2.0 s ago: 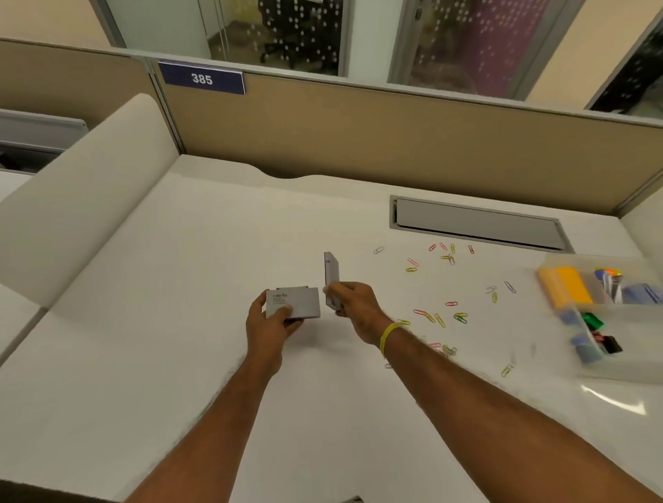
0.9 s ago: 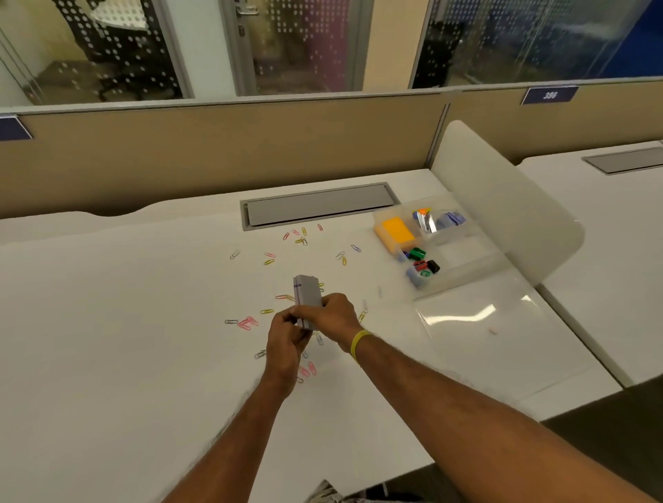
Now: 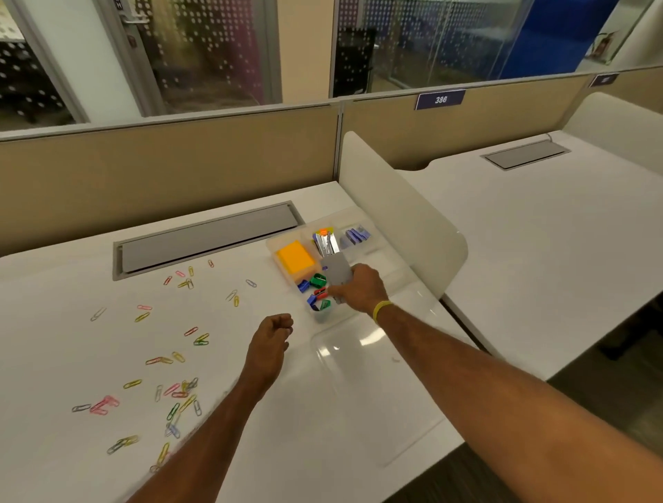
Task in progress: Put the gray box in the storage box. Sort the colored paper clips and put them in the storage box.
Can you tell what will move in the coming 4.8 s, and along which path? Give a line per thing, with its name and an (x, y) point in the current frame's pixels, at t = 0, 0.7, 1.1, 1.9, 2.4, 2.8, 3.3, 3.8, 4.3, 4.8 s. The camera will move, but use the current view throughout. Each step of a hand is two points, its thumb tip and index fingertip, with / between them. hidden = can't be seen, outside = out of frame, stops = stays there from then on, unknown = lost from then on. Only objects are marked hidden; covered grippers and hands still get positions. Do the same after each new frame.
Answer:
small gray box: (337, 273) (347, 272) (347, 269) (351, 276) stops
bunch of colored paper clips: (180, 395) (180, 395) (180, 395) (180, 395) (180, 395) (180, 395) (180, 395) (172, 408) (170, 419) (164, 402)
left hand: (283, 331)/(290, 318) (317, 313)/(305, 296) (310, 313)/(298, 295) (234, 373)/(202, 334) (162, 446)/(119, 391) (145, 444)/(112, 397) (162, 460)/(120, 413) (162, 461)/(146, 402) (167, 451)/(153, 428) (110, 413)/(96, 399)
right hand: (324, 291)/(345, 276) (339, 274)/(356, 264) (351, 277)/(361, 262) (249, 343)/(264, 288) (218, 410)/(232, 345) (235, 377)/(263, 328) (201, 412)/(223, 355) (203, 397)/(197, 378) (166, 461)/(178, 408) (189, 380)/(189, 362)

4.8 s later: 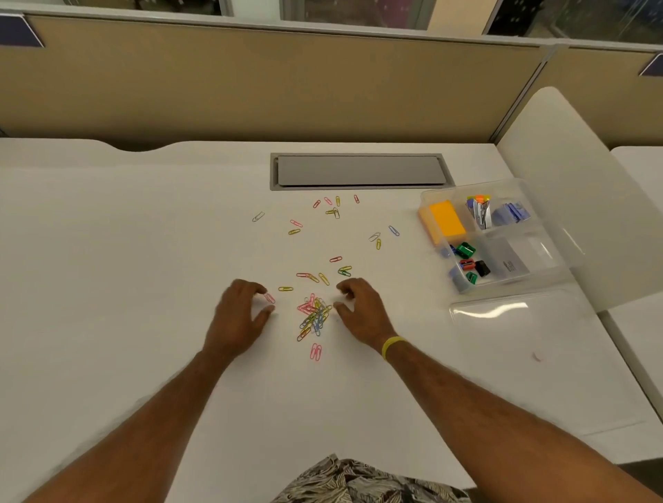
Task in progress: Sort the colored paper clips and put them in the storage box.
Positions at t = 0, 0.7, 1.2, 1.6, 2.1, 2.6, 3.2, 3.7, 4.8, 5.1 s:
bunch of colored paper clips: (314, 315) (310, 311) (311, 316) (309, 326) (317, 320) (316, 319) (318, 313) (318, 308) (357, 290) (407, 265)
left hand: (271, 308)/(262, 293) (317, 328)/(299, 277) (314, 350)/(296, 286) (321, 339)/(295, 286) (313, 343)/(304, 300) (310, 341)/(302, 300) (315, 318)/(310, 316) (313, 309)/(310, 316) (359, 286)/(365, 294) (415, 260)/(420, 267)
right hand: (338, 304)/(339, 288) (311, 320)/(307, 285) (316, 297)/(312, 268) (314, 334)/(303, 301) (330, 353)/(334, 302) (326, 335)/(328, 298) (317, 321)/(315, 310) (322, 308)/(319, 306) (367, 293)/(362, 289) (424, 268)/(418, 263)

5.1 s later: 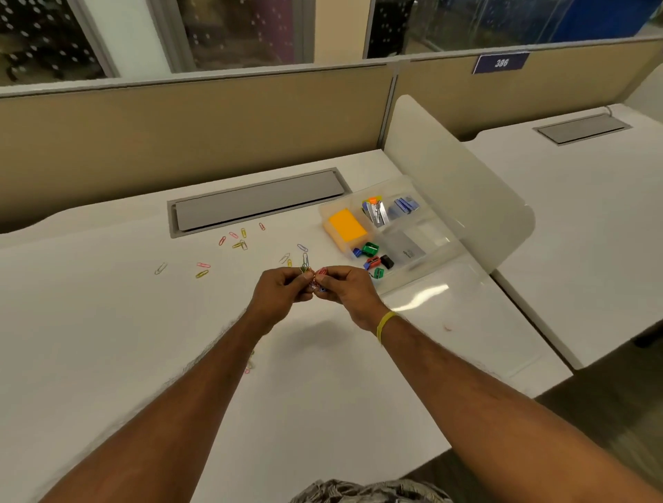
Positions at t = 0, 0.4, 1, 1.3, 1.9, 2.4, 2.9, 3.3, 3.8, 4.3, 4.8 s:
bunch of colored paper clips: (312, 278) (389, 242) (435, 224) (432, 238) stops
left hand: (311, 271)/(318, 277) (394, 231)/(396, 240) (437, 219)/(434, 223) (433, 220)/(436, 215) (399, 255)/(387, 227) (327, 318)/(305, 276) (259, 369)/(234, 324) (244, 376)/(233, 331) (244, 369)/(231, 333) (243, 371)/(230, 340) (237, 358)/(236, 354)
right hand: (322, 277)/(317, 273) (401, 239)/(397, 235) (442, 223)/(442, 221) (455, 226)/(448, 217) (404, 249)/(407, 226) (330, 304)/(331, 261) (289, 346)/(287, 299) (262, 336)/(260, 295) (254, 331)/(255, 293) (254, 361)/(239, 333) (236, 363)/(240, 351)

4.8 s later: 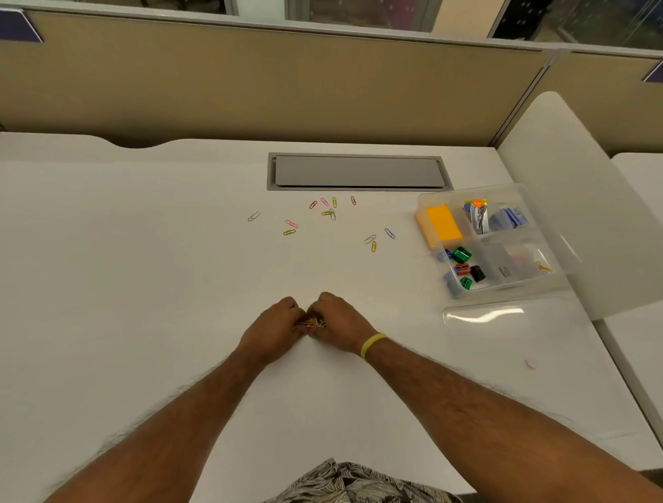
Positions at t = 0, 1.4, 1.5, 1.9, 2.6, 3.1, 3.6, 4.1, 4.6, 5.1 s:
bunch of colored paper clips: (310, 323) (369, 308) (388, 302) (477, 272) (550, 264) hidden hidden hidden hidden hidden
small bunch of colored paper clips: hidden hidden hidden hidden hidden hidden hidden (327, 332) (318, 328) (317, 324)
left hand: (308, 324)/(307, 319) (373, 307)/(370, 311) (391, 302)/(387, 307) (480, 271)/(475, 273) (553, 243)/(557, 234) (514, 272)/(510, 236) (446, 311)/(428, 256) (340, 346)/(321, 293) (313, 336)/(310, 314) (308, 329)/(314, 315)
right hand: (307, 328)/(311, 317) (373, 309)/(372, 303) (392, 304)/(391, 298) (485, 273)/(482, 267) (576, 252)/(567, 240) (528, 266)/(537, 246) (438, 299)/(459, 257) (368, 339)/(377, 292) (323, 345)/(335, 319) (318, 340)/(328, 316)

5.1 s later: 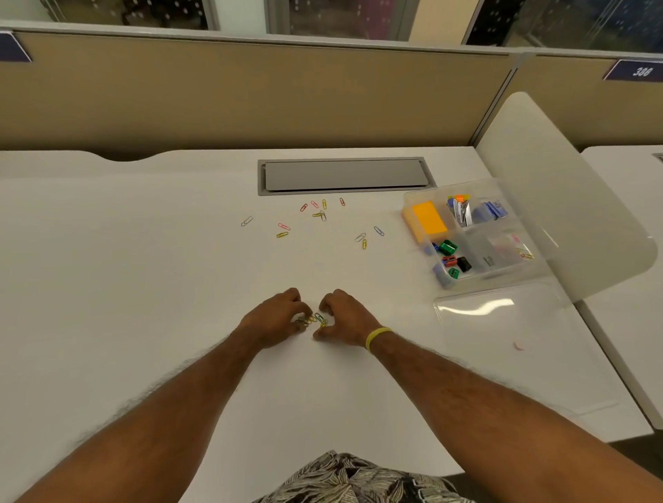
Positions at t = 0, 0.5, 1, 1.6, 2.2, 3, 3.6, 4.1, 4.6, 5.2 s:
small bunch of colored paper clips: (314, 319) (315, 320) (314, 324) (341, 310) (433, 283) (528, 245) hidden hidden hidden hidden
left hand: (305, 325)/(311, 312) (308, 319)/(305, 319) (306, 323)/(305, 326) (332, 313)/(329, 314) (432, 281)/(431, 283) (525, 219)/(533, 216) (496, 255)/(490, 223) (402, 288)/(386, 252) (313, 324)/(302, 295) (309, 326)/(305, 325)
right hand: (316, 335)/(323, 312) (325, 324)/(319, 318) (327, 320)/(320, 322) (344, 313)/(346, 310) (436, 278)/(432, 276) (547, 237)/(546, 231) (502, 249)/(515, 226) (419, 286)/(429, 248) (358, 334)/(356, 299) (321, 366)/(327, 359)

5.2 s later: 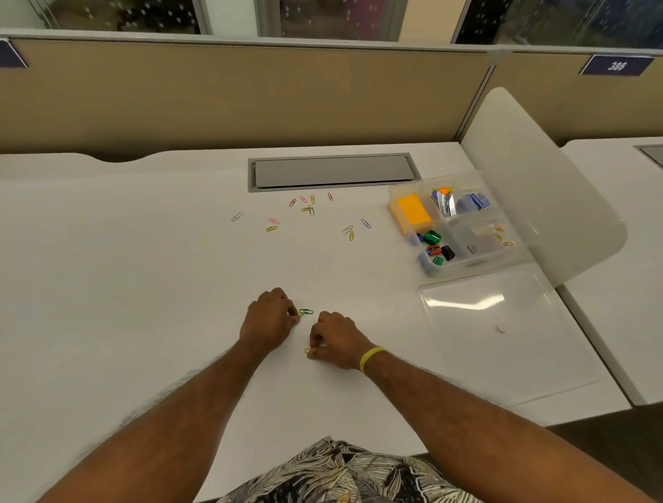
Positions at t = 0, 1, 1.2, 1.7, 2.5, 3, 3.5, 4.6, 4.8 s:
few green and yellow paper clips: (305, 312) (303, 314) (301, 314) (299, 314) (319, 320) (371, 293) (447, 270) (503, 224) hidden
left hand: (298, 314)/(294, 313) (294, 316)/(293, 318) (291, 316)/(294, 318) (291, 322)/(283, 329) (309, 331)/(304, 334) (374, 301)/(368, 295) (456, 268)/(446, 248) (454, 236)/(444, 214) (445, 246)/(429, 217)
right hand: (308, 351)/(315, 345) (309, 313)/(309, 312) (313, 312)/(315, 316) (308, 313)/(310, 312) (325, 317)/(323, 318) (375, 293)/(371, 292) (454, 262)/(452, 258) (501, 228)/(507, 216) (473, 234)/(486, 214)

